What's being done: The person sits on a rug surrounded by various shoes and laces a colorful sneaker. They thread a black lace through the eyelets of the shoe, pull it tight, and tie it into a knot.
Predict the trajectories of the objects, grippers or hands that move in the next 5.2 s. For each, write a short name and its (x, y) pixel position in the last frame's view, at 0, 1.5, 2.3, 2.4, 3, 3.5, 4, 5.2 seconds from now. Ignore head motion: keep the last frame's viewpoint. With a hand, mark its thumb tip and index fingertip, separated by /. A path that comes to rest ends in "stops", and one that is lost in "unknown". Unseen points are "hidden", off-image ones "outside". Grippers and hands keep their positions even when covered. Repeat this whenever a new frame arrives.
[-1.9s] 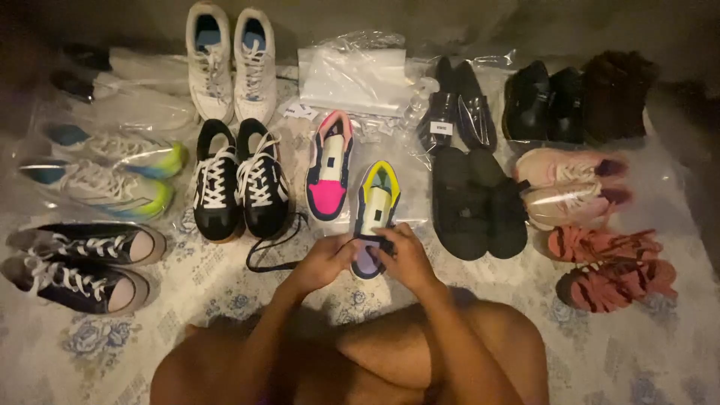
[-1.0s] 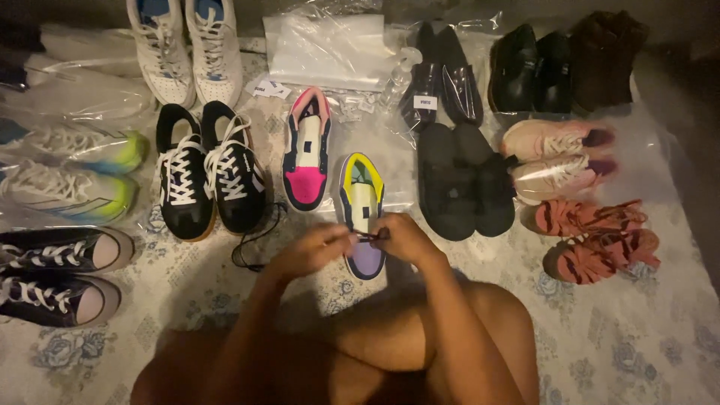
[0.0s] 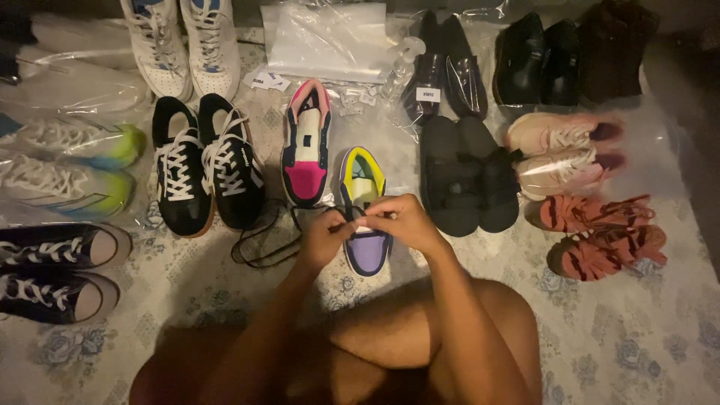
black shoelace: (299, 231) (289, 233) (328, 224) (292, 233) (291, 234) (305, 223) (334, 222) (290, 231)
left hand: (357, 223)/(346, 231) (79, 184)/(76, 184) (331, 223)/(312, 211) (357, 229)/(343, 211) (352, 225)/(342, 219) (370, 230)/(365, 236) (332, 189)/(337, 204) (71, 204)/(72, 196)
right hand: (362, 226)/(363, 221) (357, 251)/(368, 255) (386, 226)/(398, 220) (379, 230)/(400, 234) (361, 202)/(359, 210) (346, 211)/(347, 210) (374, 227)/(369, 228) (387, 234)/(379, 233)

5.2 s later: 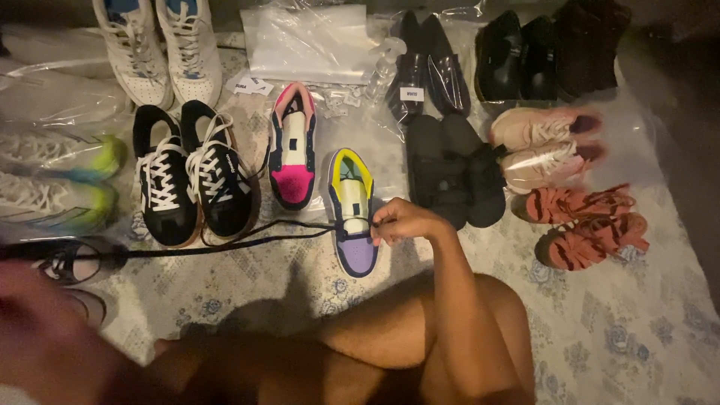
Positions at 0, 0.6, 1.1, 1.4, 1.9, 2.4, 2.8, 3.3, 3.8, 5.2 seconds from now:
black shoelace: (281, 236) (320, 229) (285, 221) (296, 228) (291, 240) (307, 241) (303, 243) (276, 240) (357, 239) (354, 223)
left hand: (53, 219)/(53, 211) (431, 285)/(431, 257) (346, 228)/(337, 220) (350, 234)/(338, 226) (349, 235)/(345, 240) (353, 241)/(354, 239) (353, 234)/(356, 236) (343, 233)/(337, 238) (354, 253)/(335, 192) (343, 268)/(335, 190)
right hand: (379, 235)/(371, 234) (457, 158)/(450, 169) (391, 212)/(394, 199) (372, 237)/(377, 220) (366, 233)/(378, 237) (363, 235)/(369, 232) (361, 230)/(364, 235) (369, 205)/(376, 228) (360, 231)/(361, 237) (369, 200)/(361, 212)

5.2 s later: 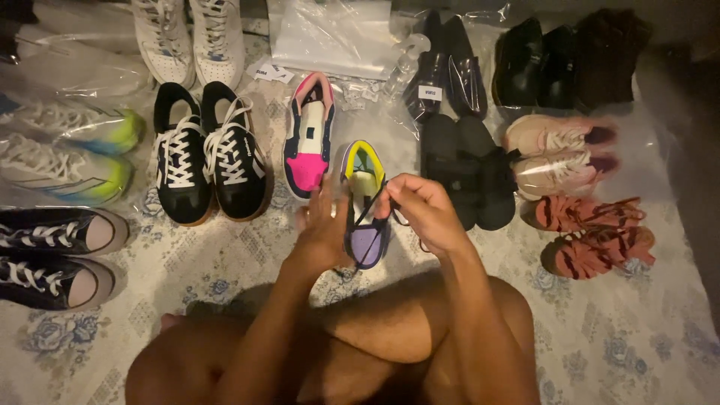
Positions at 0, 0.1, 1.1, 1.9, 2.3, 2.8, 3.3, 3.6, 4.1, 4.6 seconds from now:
black shoelace: (367, 211) (362, 231) (317, 226) (300, 226) (316, 224) (343, 217) (332, 206) (330, 213) (321, 202) (324, 204)
left hand: (351, 257)/(348, 179) (336, 230)/(334, 194) (300, 223)/(294, 205) (363, 232)/(360, 215) (374, 225)/(370, 219) (348, 182)/(348, 198) (301, 165)/(307, 174) (323, 179)/(328, 190) (241, 152)/(252, 160) (238, 153)/(247, 172)
right hand: (385, 188)/(376, 200) (365, 203)/(362, 206) (379, 199)/(390, 213) (413, 169)/(410, 179) (338, 207)/(338, 191) (385, 242)/(392, 222) (394, 231)/(402, 231) (411, 167)/(409, 156) (349, 237)/(340, 225) (362, 264)/(379, 265)

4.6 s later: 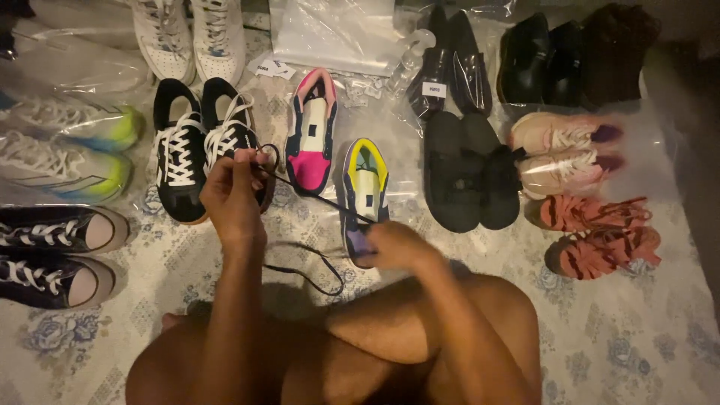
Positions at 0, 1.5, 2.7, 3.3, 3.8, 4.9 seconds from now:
black shoelace: (326, 202) (328, 218) (325, 226) (341, 263) (354, 258) (330, 259)
left hand: (239, 151)/(249, 170) (297, 206)/(281, 221) (154, 172)/(175, 172) (351, 213)/(357, 223) (352, 295)/(348, 300) (325, 216)/(327, 221)
right hand: (365, 263)/(382, 264) (366, 228)/(362, 229) (384, 244)/(383, 244) (345, 198)/(337, 211) (346, 195)/(343, 201) (324, 229)/(319, 232)

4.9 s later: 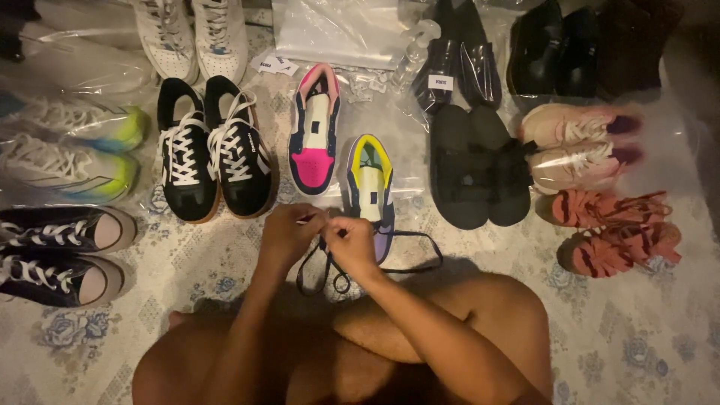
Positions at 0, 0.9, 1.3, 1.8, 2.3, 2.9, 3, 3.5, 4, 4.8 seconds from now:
black shoelace: (332, 259) (361, 269) (360, 271) (361, 271) (360, 272) (361, 271) (360, 273) (360, 272) (371, 270) (367, 236)
left hand: (326, 215)/(328, 220) (344, 216)/(347, 223) (350, 218)/(348, 225) (354, 219)/(356, 219) (349, 219)/(351, 211) (365, 214)/(351, 216) (363, 213)/(351, 218) (358, 213)/(349, 213) (359, 213)/(350, 213) (319, 183)/(323, 178)
right hand: (326, 228)/(321, 231) (378, 211)/(373, 207) (375, 209)/(373, 205) (369, 218)/(362, 213) (367, 221)/(365, 219) (366, 221)/(364, 223) (367, 222)/(363, 221) (368, 222)/(364, 227) (400, 220)/(403, 225) (398, 222)/(396, 206)

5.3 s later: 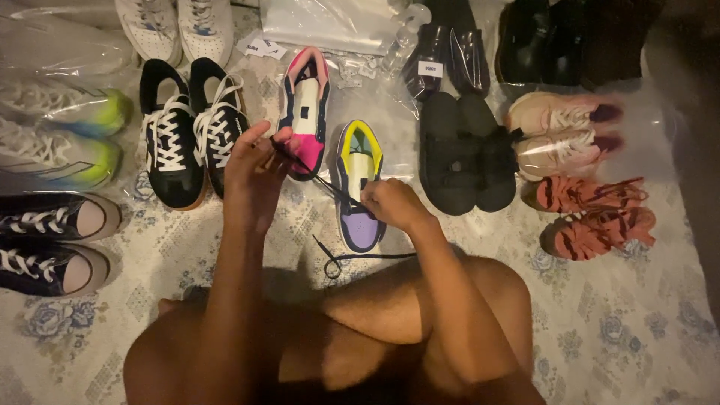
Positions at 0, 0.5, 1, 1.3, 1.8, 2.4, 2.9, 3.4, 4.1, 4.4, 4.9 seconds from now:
black shoelace: (338, 194) (333, 201) (352, 207) (361, 207) (392, 220) (374, 256) (371, 257) (394, 222) (372, 255) (371, 257) (393, 219)
left hand: (269, 142)/(265, 125) (270, 153)/(264, 144) (336, 176)/(312, 160) (358, 193)/(327, 174) (351, 193)/(324, 174) (348, 191)/(348, 169) (351, 196)/(355, 174) (351, 198)/(355, 175) (349, 195)/(353, 170) (348, 189)/(351, 163) (347, 190)/(344, 161)
right hand: (366, 203)/(366, 203) (370, 201)/(371, 203) (374, 204)/(375, 204) (376, 206)/(379, 203) (440, 191)/(439, 191) (366, 200)/(365, 200) (367, 208)/(371, 209) (425, 198)/(430, 207) (363, 207)/(367, 210) (364, 203)/(366, 208) (394, 198)/(394, 200)

